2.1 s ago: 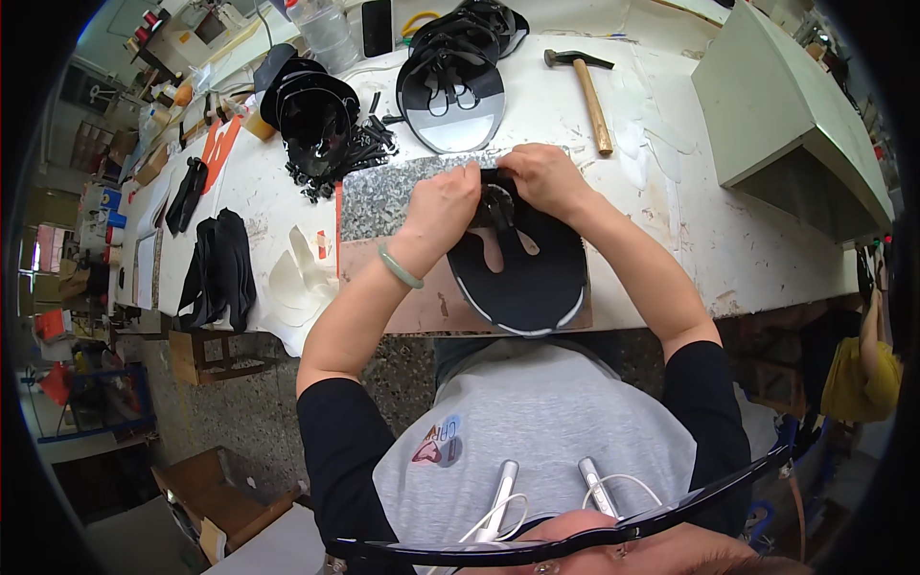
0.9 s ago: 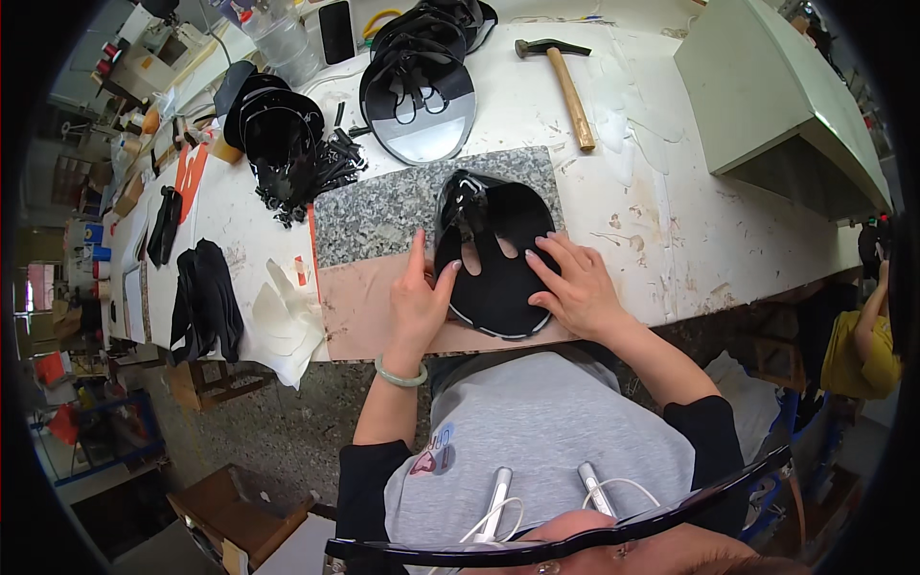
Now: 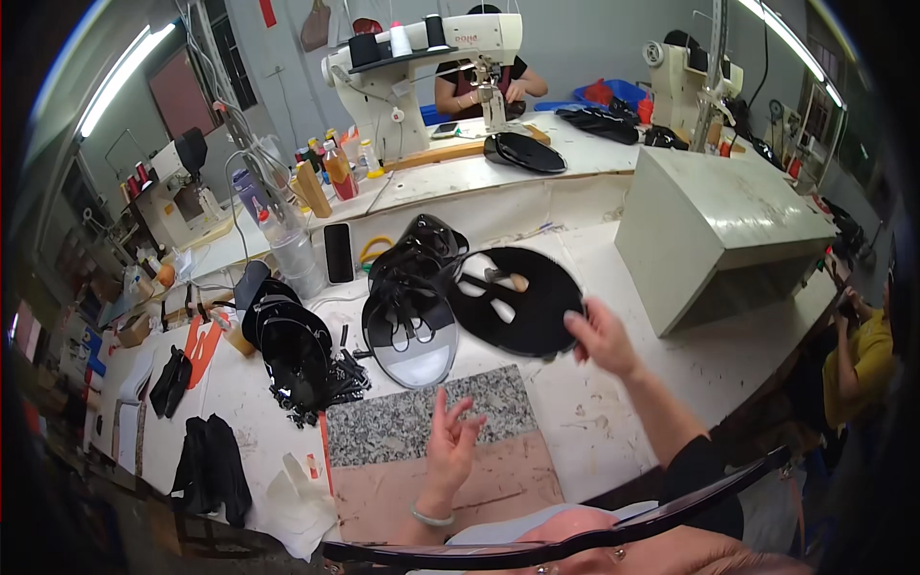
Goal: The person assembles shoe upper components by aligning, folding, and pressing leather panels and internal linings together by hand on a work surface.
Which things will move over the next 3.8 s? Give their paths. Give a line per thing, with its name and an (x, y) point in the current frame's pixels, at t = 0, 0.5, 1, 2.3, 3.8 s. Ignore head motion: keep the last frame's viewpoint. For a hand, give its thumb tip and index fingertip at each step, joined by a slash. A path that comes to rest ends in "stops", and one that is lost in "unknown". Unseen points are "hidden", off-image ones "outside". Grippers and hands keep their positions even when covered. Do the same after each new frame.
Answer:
glossy black shoe upper with black lining: (515, 299) (547, 140) (537, 166) stops
glossy black shoe upper with grey inner toe: (411, 331) (411, 331) (411, 331) (414, 324) (466, 449)
left hand: (471, 423)/(439, 393) (487, 433)/(477, 409) (422, 481)/(411, 462) (271, 519)/(265, 509) (255, 484)/(240, 476)
right hand: (569, 318)/(568, 319) (566, 145)/(566, 156) (493, 309)/(492, 285) (409, 361)/(410, 339) (334, 478)/(330, 473)

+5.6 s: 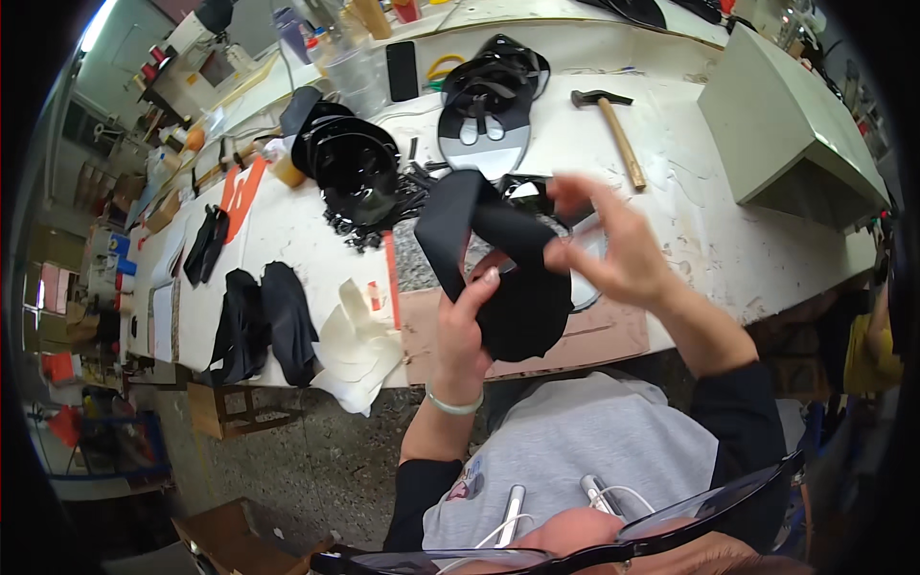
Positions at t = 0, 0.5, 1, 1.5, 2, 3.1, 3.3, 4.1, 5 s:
black fabric shoe lining: (496, 266) (558, 196) (557, 229) (556, 230) stops
left hand: (495, 279)/(489, 234) (546, 216)/(541, 193) (532, 281)/(496, 250) (516, 277)/(517, 273) (537, 292)/(515, 275) (534, 292)/(508, 276) (536, 292)/(509, 276) (530, 295)/(504, 264) (523, 279)/(494, 262)
right hand: (537, 249)/(538, 193) (585, 203)/(576, 204) (585, 256)/(586, 248) (585, 259)/(582, 247) (586, 268)/(588, 254) (582, 275)/(601, 262) (581, 274)/(600, 262) (587, 251)/(599, 232) (580, 295)/(577, 271)

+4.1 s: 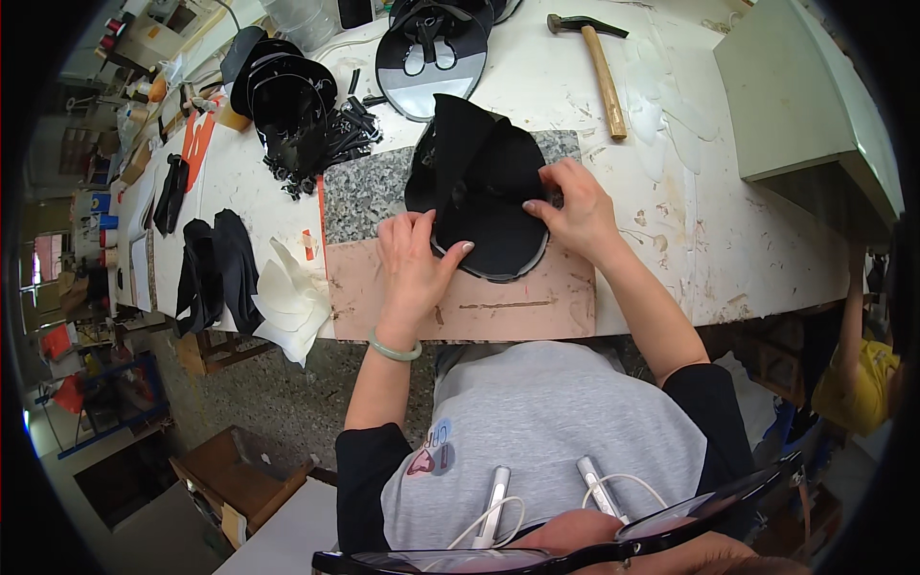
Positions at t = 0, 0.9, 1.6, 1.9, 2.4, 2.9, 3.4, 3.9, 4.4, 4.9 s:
left hand: (462, 248)/(432, 214) (455, 229)/(426, 208) (423, 209)/(411, 205) (423, 210)/(409, 200) (469, 249)/(457, 215) (459, 230)/(457, 220) (459, 232)/(460, 226) (468, 228)/(466, 223) (489, 259)/(505, 230) (501, 255)/(513, 220)
right hand: (532, 202)/(549, 180) (510, 260)/(503, 234) (494, 313)/(480, 243) (500, 269)/(490, 229) (499, 235)/(487, 218) (484, 225)/(480, 206) (483, 226)/(476, 217) (495, 193)/(499, 179) (491, 190)/(482, 181) (482, 183)/(476, 176)

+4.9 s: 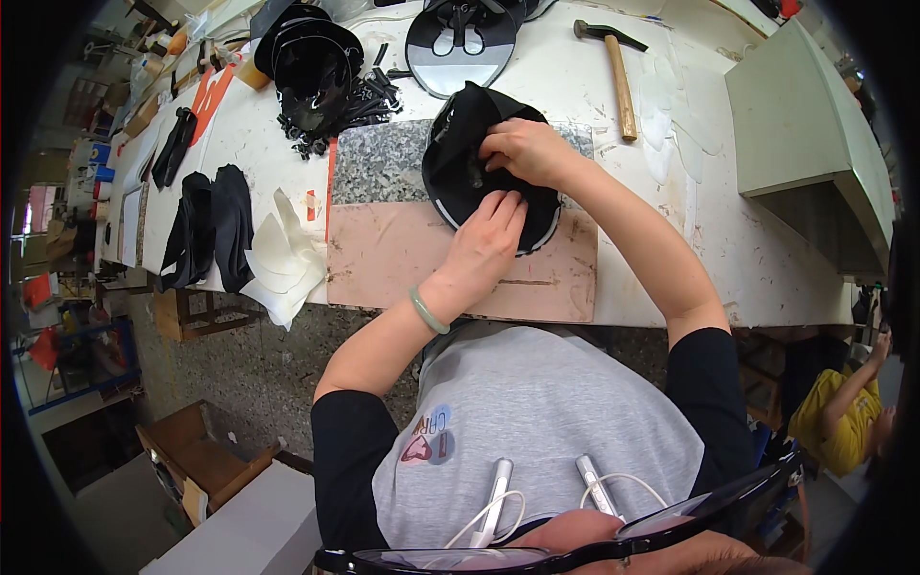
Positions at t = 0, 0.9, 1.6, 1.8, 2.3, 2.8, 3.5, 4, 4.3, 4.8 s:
left hand: (506, 235)/(522, 202) (461, 169)/(456, 134) (422, 170)/(407, 175) (419, 173)/(402, 180) (423, 170)/(401, 176) (423, 169)/(399, 174) (404, 172)/(399, 153) (493, 261)/(488, 193) (538, 236)/(551, 208) (559, 221)/(567, 185)
right hand: (495, 165)/(490, 158) (511, 262)/(498, 236) (475, 260)/(459, 221) (457, 251)/(451, 200) (460, 271)/(456, 212) (432, 244)/(438, 195) (431, 212)/(428, 183) (494, 284)/(484, 218) (550, 171)/(543, 148) (535, 103)/(522, 92)

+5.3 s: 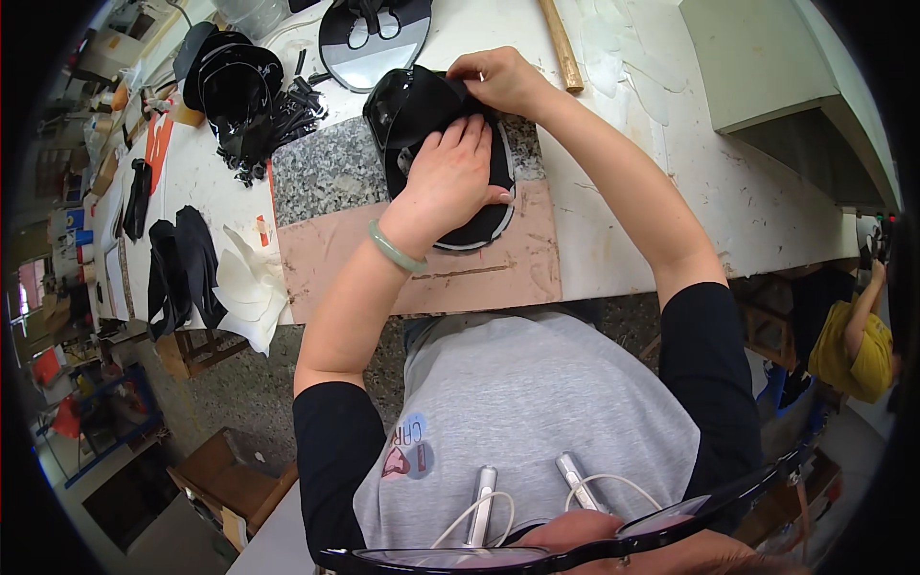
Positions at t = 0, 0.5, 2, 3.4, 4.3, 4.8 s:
glossy black shoe upper with grey inner toe: (440, 155) (431, 162) (414, 214) (382, 219) (392, 223) (389, 237)
black fabric shoe lining: (441, 155) (431, 162) (439, 229) (412, 213) (424, 214) (416, 227)
left hand: (503, 195)/(484, 125) (495, 226)/(487, 170) (371, 249)/(387, 231) (386, 245)/(374, 208) (380, 236)/(391, 228) (372, 251)/(375, 235)
right hand: (465, 83)/(450, 74) (499, 143)/(487, 109) (445, 282)/(465, 275) (444, 235)/(475, 232) (444, 261)/(461, 250) (453, 279)/(474, 262)

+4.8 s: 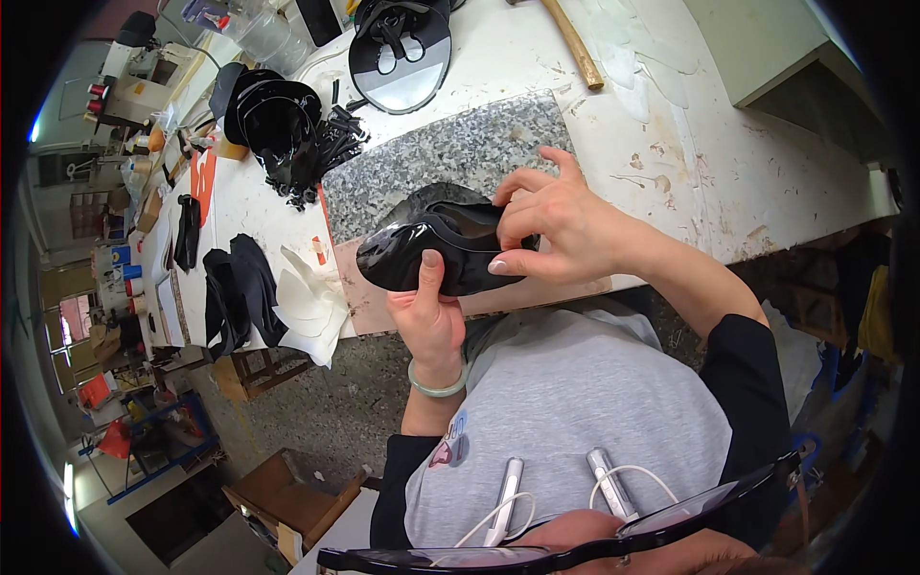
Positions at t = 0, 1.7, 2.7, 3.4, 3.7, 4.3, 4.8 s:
glossy black shoe upper with grey inner toe: (443, 241) (413, 257) (396, 234) (479, 167) (480, 199) (466, 213) (447, 215)
black fabric shoe lining: (467, 230) (432, 254) (425, 250) (486, 185) (485, 216) (470, 226) (454, 228)
left hand: (428, 255)/(429, 241) (421, 296)/(417, 259) (444, 268)/(429, 229) (425, 229)/(365, 177) (480, 290)/(480, 262) (485, 313)/(474, 293) (461, 314)/(464, 302)
right hand: (506, 274)/(524, 257) (490, 322)/(482, 282) (472, 274)/(483, 256) (501, 260)/(527, 235) (527, 288)/(522, 254) (515, 278)/(516, 270) (512, 299)/(517, 281)

